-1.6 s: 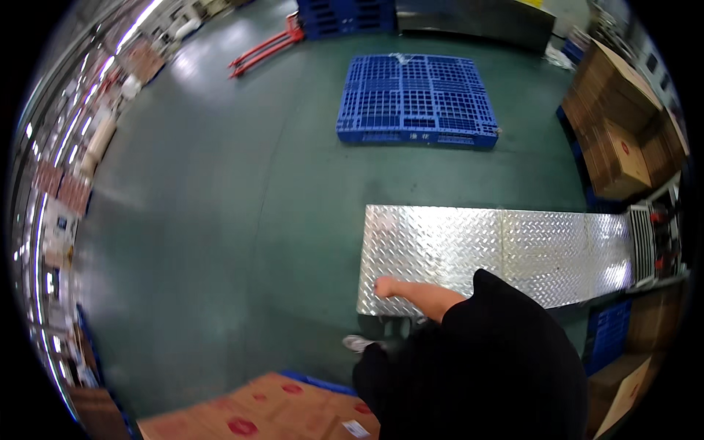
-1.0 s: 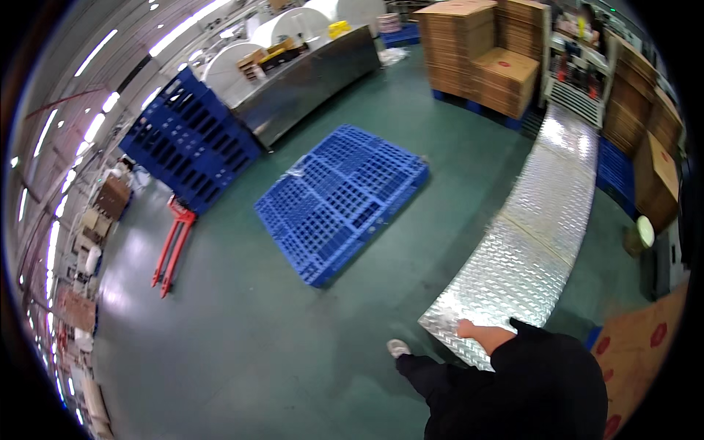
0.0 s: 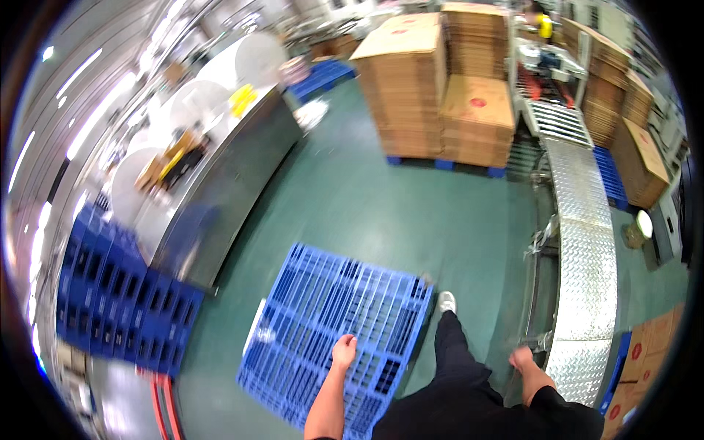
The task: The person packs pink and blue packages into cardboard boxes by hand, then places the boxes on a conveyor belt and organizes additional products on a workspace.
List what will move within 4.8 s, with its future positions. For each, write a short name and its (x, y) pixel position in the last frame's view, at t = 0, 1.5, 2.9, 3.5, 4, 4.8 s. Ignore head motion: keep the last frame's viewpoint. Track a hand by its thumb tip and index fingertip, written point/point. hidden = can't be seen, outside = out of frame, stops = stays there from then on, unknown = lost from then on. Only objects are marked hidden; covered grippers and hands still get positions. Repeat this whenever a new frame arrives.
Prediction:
left hand: (357, 340)/(355, 339) (299, 113)/(299, 116) (341, 55)/(341, 56) (381, 34)/(383, 34) (399, 24)/(401, 26) (399, 27)/(401, 28)
right hand: (512, 360)/(514, 361) (341, 106)/(342, 108) (367, 42)/(368, 44) (397, 44)/(398, 46) (405, 40)/(405, 42) (403, 46)/(404, 49)

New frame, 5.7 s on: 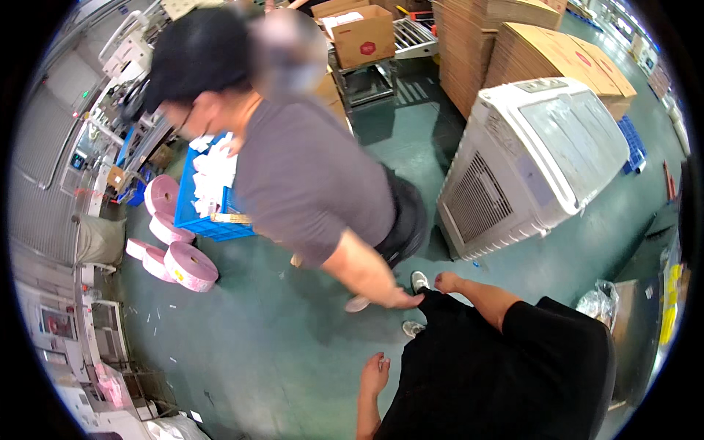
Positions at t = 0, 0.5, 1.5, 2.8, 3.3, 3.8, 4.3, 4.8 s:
pink and blue tissue packs: hidden hidden (335, 2) (338, 10) (322, 2) outside (340, 22) (342, 17)
pink and blue tissue packs: hidden hidden outside (349, 6) outside outside (356, 23) (360, 17)
left hand: (387, 359)/(382, 353) (387, 328)/(382, 322) (347, 69)/(345, 70) (340, 31)/(333, 28) (322, 19)/(319, 21) (315, 8)/(310, 14) (337, 31)/(333, 29) (357, 22)/(352, 21)
right hand: (435, 287)/(437, 286) (404, 254)/(408, 255) (404, 97)/(406, 100) (355, 23)/(352, 22) (360, 3)/(360, 5) outside (352, 29)/(351, 32) (366, 29)/(368, 28)

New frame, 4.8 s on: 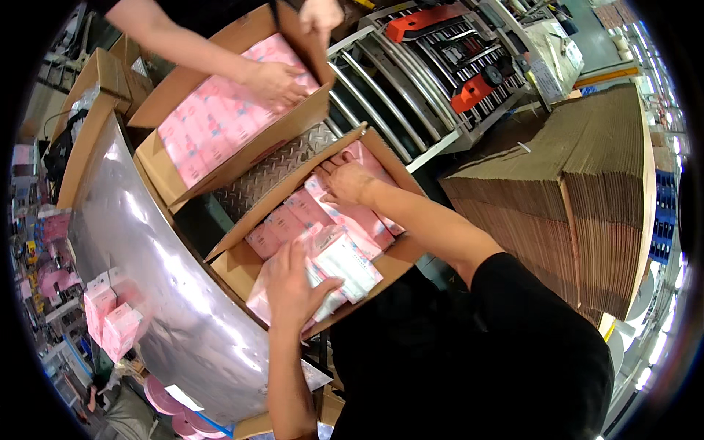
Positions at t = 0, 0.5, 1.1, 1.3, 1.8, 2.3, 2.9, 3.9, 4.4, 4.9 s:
pink and blue tissue packs: (280, 284) (268, 297) (269, 307) (269, 309) (269, 309) (269, 309) (269, 309) (269, 309) (269, 309) (273, 302)
pink and blue tissue packs: (343, 264) (326, 271) (318, 284) (319, 291) stops
pink and blue tissue pack: (347, 211) (375, 252) (371, 256) (388, 261) (376, 280) (372, 271) stops
pink and blue tissue pack: (376, 187) (412, 223) (397, 221) (423, 247) (387, 187) stops
clear plastic hooks: hidden hidden hidden hidden hidden hidden outside outside (251, 325) hidden
left hand: (338, 283)/(304, 246) (339, 252)/(319, 220) (356, 274)/(340, 256) (285, 391)/(273, 390) (333, 387)/(318, 394) (332, 419)/(329, 420) outside outside (284, 422)/(272, 428) (316, 319)/(284, 287)
right hand: (324, 195)/(321, 171) (406, 289)/(399, 274) (384, 257)/(377, 233) (398, 251)/(386, 233) (317, 283)/(294, 278) (288, 376)/(273, 378) outside outside (261, 329)/(241, 328) (332, 231)/(316, 205)

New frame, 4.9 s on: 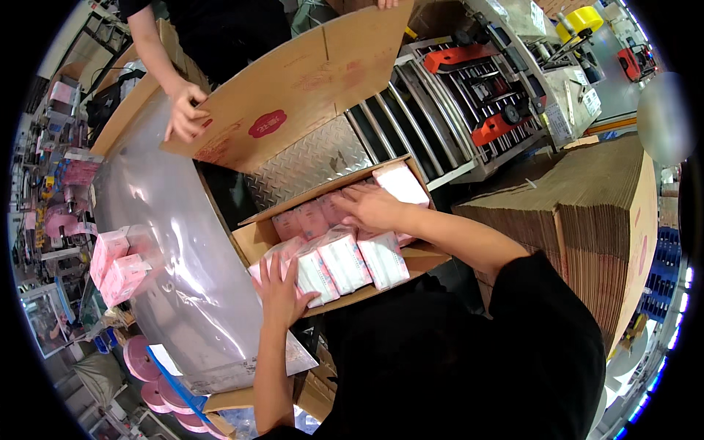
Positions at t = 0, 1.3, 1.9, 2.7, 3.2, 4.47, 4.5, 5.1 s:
cardboard box of pink packages: (339, 236) (339, 236) (339, 236) (370, 217) (379, 206) (349, 209) (355, 205) (416, 142)
pink and blue tissue packs: (284, 273) (278, 244) (285, 278) (285, 278) hidden hidden hidden hidden
pink and blue tissue packs: (339, 264) (315, 234) (335, 251) (335, 251) (335, 251) hidden hidden hidden
pink and blue tissue pack: (382, 256) (357, 215) (367, 228) (367, 228) (367, 228) hidden hidden hidden
pink and blue tissue pack: (401, 189) (397, 196) (415, 202) (427, 163) hidden hidden hidden hidden
left hand: (318, 297)/(297, 262) (302, 230)/(285, 211) (320, 236)/(301, 218) (321, 261)/(288, 262) (369, 262)/(372, 241) (292, 235)/(277, 228) (290, 232)/(274, 225) (334, 180)/(321, 178)
right hand: (351, 221)/(342, 196) (347, 230)/(336, 204) (397, 209)/(388, 187) (456, 169)/(454, 162) (420, 192)/(429, 173) (394, 211)/(387, 193) (393, 211)/(387, 192) (450, 105)/(456, 117)

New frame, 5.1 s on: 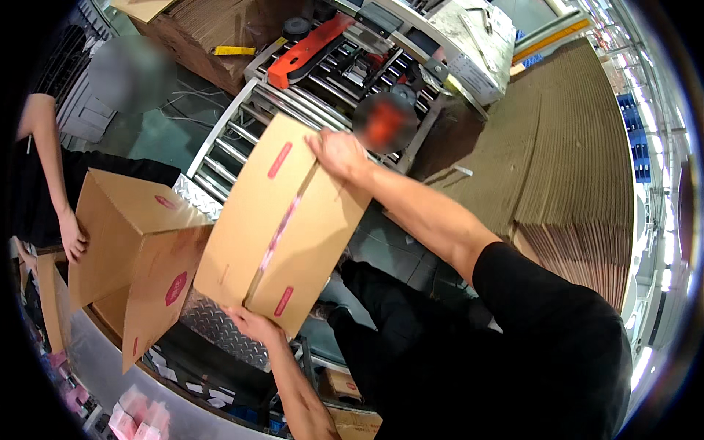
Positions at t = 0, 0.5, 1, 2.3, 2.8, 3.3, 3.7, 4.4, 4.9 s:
cardboard box of pink packages: (283, 225) (295, 123) (298, 110) (331, 96) (331, 96) hidden hidden hidden hidden
foldable cardboard box with red logo: hidden hidden hidden hidden hidden hidden (254, 348) (272, 363) (270, 339)
left hand: (230, 307)/(221, 303) (234, 199)/(223, 203) (252, 162)/(258, 167) (300, 344)/(300, 340) (237, 406)/(211, 397) outside (246, 413)/(236, 412) (237, 432)/(232, 432) (241, 374)/(225, 372)
right hand: (305, 141)/(324, 145) (297, 97)/(300, 73) (297, 103)/(299, 78) unknown

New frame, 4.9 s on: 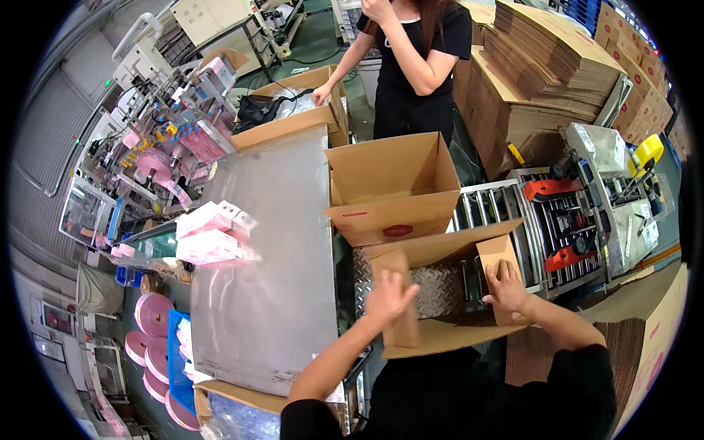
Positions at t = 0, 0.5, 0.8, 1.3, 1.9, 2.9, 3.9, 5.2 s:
foldable cardboard box with red logo: (447, 290) (448, 297) (443, 282) (449, 297) (445, 335) (428, 278) (397, 292) (317, 289)
pair of pink and blue tissue packs: hidden hidden hidden (144, 258) (144, 258) (144, 258) (144, 258) (171, 294)
pink and blue tissue pack: (209, 247) (209, 247) (209, 247) (209, 247) (209, 247) (209, 247) (209, 247) (246, 256)
left hand: (412, 289)/(396, 282) (393, 361)/(396, 354) (381, 319)/(370, 314) (382, 312)/(376, 312) (377, 335)/(373, 329) (368, 297)/(376, 300) (347, 282)/(347, 268) (218, 315)/(202, 311)
right hand: (483, 300)/(488, 268) (502, 302)/(493, 285) (511, 284)/(501, 280) (481, 311)/(474, 281) (514, 278)/(504, 290) (515, 284)/(513, 275) (479, 310)/(478, 296) (252, 273)/(236, 254)

